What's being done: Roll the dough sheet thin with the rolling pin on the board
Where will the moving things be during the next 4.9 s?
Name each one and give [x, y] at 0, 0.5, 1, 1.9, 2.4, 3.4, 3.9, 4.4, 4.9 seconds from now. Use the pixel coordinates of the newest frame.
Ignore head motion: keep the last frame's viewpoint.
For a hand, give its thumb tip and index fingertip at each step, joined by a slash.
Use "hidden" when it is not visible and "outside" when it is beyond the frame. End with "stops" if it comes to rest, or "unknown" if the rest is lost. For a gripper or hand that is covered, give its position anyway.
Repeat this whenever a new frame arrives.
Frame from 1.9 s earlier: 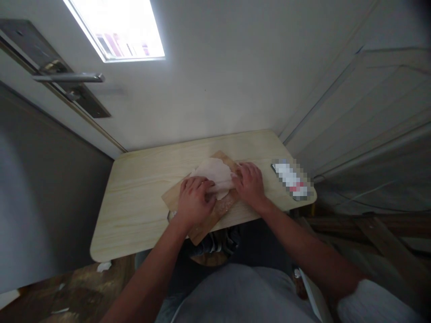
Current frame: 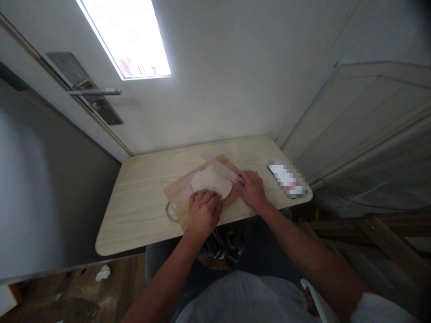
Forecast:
wooden rolling pin: [221, 168] [216, 181] [221, 180] [219, 179] [218, 176] [220, 179] [218, 187] [216, 190] [219, 181]
left hand: [220, 202]/[222, 199] [217, 206]/[220, 203] [215, 177]/[213, 168] [214, 164]/[210, 165] [214, 159]/[208, 162] [218, 172]/[213, 163] [226, 205]/[219, 177] [214, 201]/[209, 185] [216, 186]/[211, 180]
right hand: [233, 180]/[236, 176] [229, 188]/[230, 181] [230, 179]/[228, 175] [227, 167]/[227, 161] [225, 161]/[227, 156] [228, 172]/[230, 163] [231, 184]/[233, 171] [224, 195]/[224, 186] [229, 184]/[230, 176]

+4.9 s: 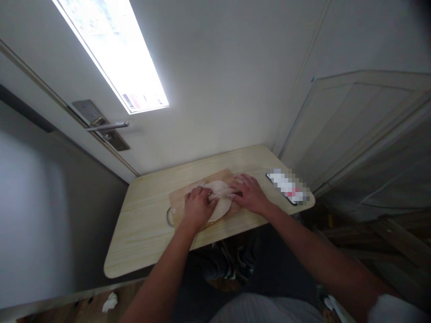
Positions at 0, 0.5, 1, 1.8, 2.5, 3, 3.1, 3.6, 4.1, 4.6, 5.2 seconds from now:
wooden rolling pin: [220, 194] [218, 189] [217, 185] [215, 182] [222, 192] [222, 191] [221, 190] [218, 186] [218, 183] stops
left hand: [217, 199]/[212, 194] [211, 186]/[205, 179] [209, 178]/[204, 180] [207, 172]/[204, 178] [216, 189]/[211, 181] [215, 189]/[207, 180] [214, 186]/[207, 177] [213, 176]/[207, 179] [211, 171]/[206, 178] [210, 166]/[205, 173] [209, 167]/[206, 172]
right hand: [229, 196]/[230, 188] [227, 178]/[227, 171] [223, 171]/[224, 167] [220, 165]/[223, 163] [231, 182]/[232, 174] [231, 183]/[233, 174] [229, 181]/[231, 171] [226, 173]/[227, 166] [223, 168]/[225, 163] stops

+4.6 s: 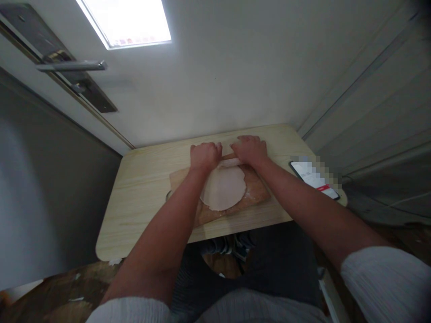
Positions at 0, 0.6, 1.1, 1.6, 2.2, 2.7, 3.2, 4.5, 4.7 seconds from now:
wooden rolling pin: [227, 163] [228, 165] [233, 175] [222, 190] [214, 184] [211, 180] [209, 176] [211, 178] [214, 184]
left hand: [221, 144]/[213, 153] [221, 146]/[214, 151] [228, 171]/[221, 164] [218, 206]/[212, 198] [205, 181]/[197, 170] [200, 170]/[197, 162] [196, 162]/[193, 160] [198, 168]/[195, 161] [205, 182]/[198, 172]
right hand: [233, 145]/[239, 139] [235, 147]/[241, 140] [244, 165]/[246, 155] [238, 177]/[237, 164] [222, 167]/[223, 155] [218, 158]/[220, 149] [216, 151]/[221, 145] [221, 158]/[226, 147] [228, 171]/[232, 156]

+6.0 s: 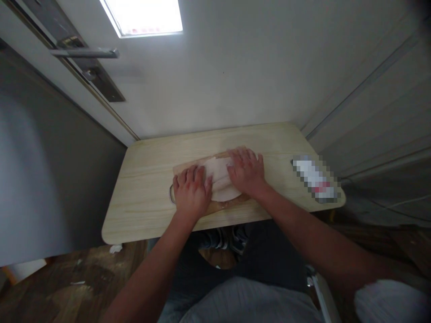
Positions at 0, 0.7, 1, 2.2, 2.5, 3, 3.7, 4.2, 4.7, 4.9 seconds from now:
wooden rolling pin: [218, 181] [214, 175] [213, 174] [211, 167] [211, 167] [213, 169] [217, 177] [224, 192] [224, 187] [224, 182]
left hand: [211, 178]/[204, 168] [205, 165]/[201, 156] [202, 162]/[200, 155] [196, 147]/[193, 149] [196, 146]/[193, 148] [200, 153]/[197, 153] [208, 171]/[203, 159] [218, 199]/[210, 180] [217, 189]/[210, 171] [216, 183]/[209, 167]
right hand: [230, 165]/[230, 151] [223, 154]/[226, 142] [222, 150]/[227, 141] [219, 137]/[227, 135] [219, 138]/[226, 134] [220, 144]/[229, 138] [230, 160]/[234, 147] [242, 187]/[249, 169] [238, 178]/[245, 162] [236, 172]/[242, 156]

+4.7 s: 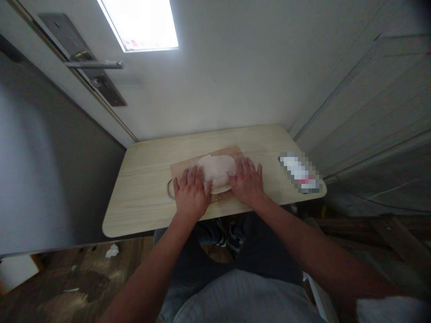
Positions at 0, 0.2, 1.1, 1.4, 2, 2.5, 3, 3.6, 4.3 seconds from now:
wooden rolling pin: [217, 181] [217, 177] [211, 169] [211, 168] [211, 165] [210, 162] [209, 160] [209, 160] [214, 171]
left hand: [210, 182]/[204, 167] [209, 177]/[203, 164] [204, 159]/[200, 152] [203, 157]/[200, 152] [200, 150]/[196, 156] [199, 145]/[194, 154] [198, 139]/[192, 148] [198, 140]/[193, 149] [206, 164]/[201, 155]
right hand: [230, 173]/[235, 158] [227, 168]/[233, 154] [221, 153]/[224, 143] [221, 151]/[223, 142] [218, 145]/[223, 138] [217, 139]/[223, 135] [215, 131]/[222, 132] [214, 135]/[223, 133] [224, 158]/[230, 147]

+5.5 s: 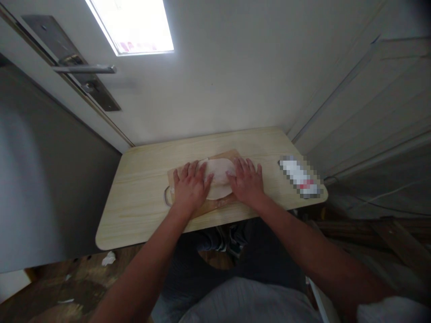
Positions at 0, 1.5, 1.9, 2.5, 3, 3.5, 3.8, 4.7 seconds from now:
wooden rolling pin: [218, 180] [214, 166] [215, 170] [216, 180] [215, 191] [214, 196] [214, 199] [214, 190]
left hand: [211, 177]/[207, 164] [206, 149]/[203, 146] [208, 158]/[205, 150] [212, 177]/[209, 164] [214, 193]/[214, 179] [216, 206]/[216, 189] [217, 212]/[218, 194] [199, 199]/[202, 189]
right hand: [229, 173]/[234, 160] [222, 149]/[226, 140] [225, 157]/[229, 145] [231, 174]/[233, 160] [235, 190]/[237, 172] [239, 201]/[241, 182] [240, 207]/[241, 186] [239, 194]/[240, 188]

